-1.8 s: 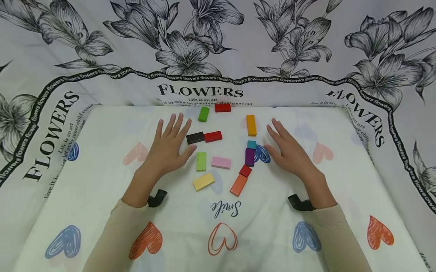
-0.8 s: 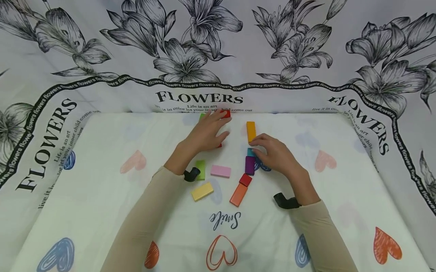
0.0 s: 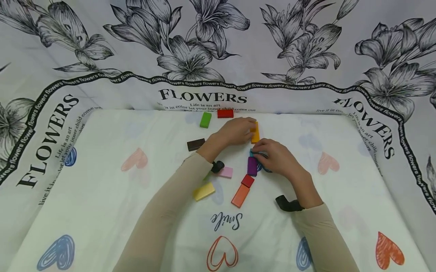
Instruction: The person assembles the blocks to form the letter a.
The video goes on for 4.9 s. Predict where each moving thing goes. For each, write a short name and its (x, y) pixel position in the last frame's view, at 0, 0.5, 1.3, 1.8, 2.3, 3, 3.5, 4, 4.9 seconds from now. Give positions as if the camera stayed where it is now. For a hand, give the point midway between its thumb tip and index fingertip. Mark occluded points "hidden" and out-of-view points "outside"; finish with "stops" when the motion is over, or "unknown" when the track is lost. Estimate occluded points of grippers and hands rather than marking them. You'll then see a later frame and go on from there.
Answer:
left hand: (251, 131) (254, 133) (253, 134) (252, 135) (252, 136) (252, 136) (251, 134) (232, 127) (224, 120)
right hand: (248, 156) (250, 156) (250, 153) (249, 151) (249, 151) (249, 151) (251, 150) (248, 140) (247, 143)

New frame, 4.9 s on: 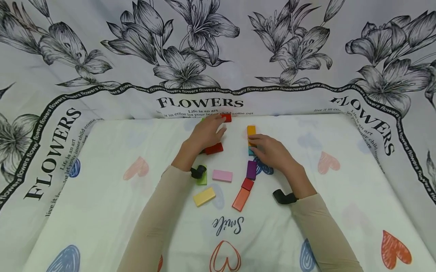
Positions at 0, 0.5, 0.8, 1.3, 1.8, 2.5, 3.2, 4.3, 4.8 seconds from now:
red rectangular block: (226, 118) (226, 118) (228, 118) (229, 119) (231, 126) (235, 128) (241, 128) stops
left hand: (221, 124) (222, 123) (225, 121) (224, 123) (226, 127) (230, 127) (235, 128) (239, 127) (240, 127)

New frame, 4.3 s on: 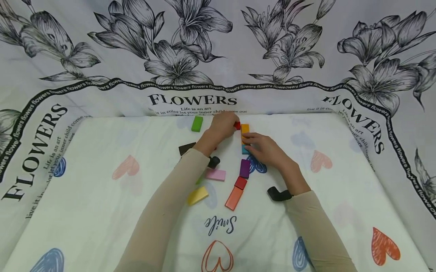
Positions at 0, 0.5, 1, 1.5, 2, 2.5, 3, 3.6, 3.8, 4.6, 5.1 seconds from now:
green block: (197, 124) (197, 124) (197, 124) (197, 124) (197, 124) (197, 124) (197, 124) (197, 124) (200, 122) (209, 124) (217, 127)
left hand: (233, 125) (233, 126) (232, 127) (231, 127) (232, 127) (232, 127) (220, 127) (196, 125) (195, 127) (201, 125) (210, 127)

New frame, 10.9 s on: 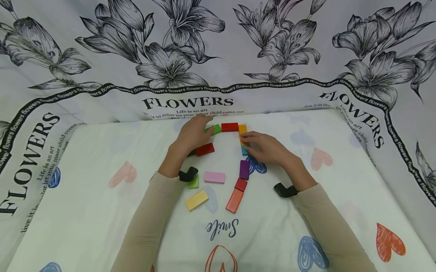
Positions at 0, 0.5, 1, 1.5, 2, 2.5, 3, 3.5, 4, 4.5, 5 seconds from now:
left hand: (209, 124) (221, 142) (235, 161) (244, 169) (244, 170) (243, 172) (243, 172) (246, 169) stops

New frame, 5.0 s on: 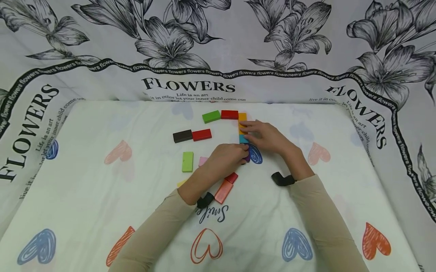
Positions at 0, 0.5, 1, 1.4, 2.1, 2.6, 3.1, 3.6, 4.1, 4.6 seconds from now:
red rectangular block: (202, 134) (202, 134) (202, 134) (202, 134) (202, 134) (207, 135) (210, 136) (229, 136) (233, 140) (234, 141)
left hand: (244, 160) (245, 159) (245, 159) (234, 148) (210, 135) (203, 135) (203, 136) (224, 137) (228, 141) (230, 142)

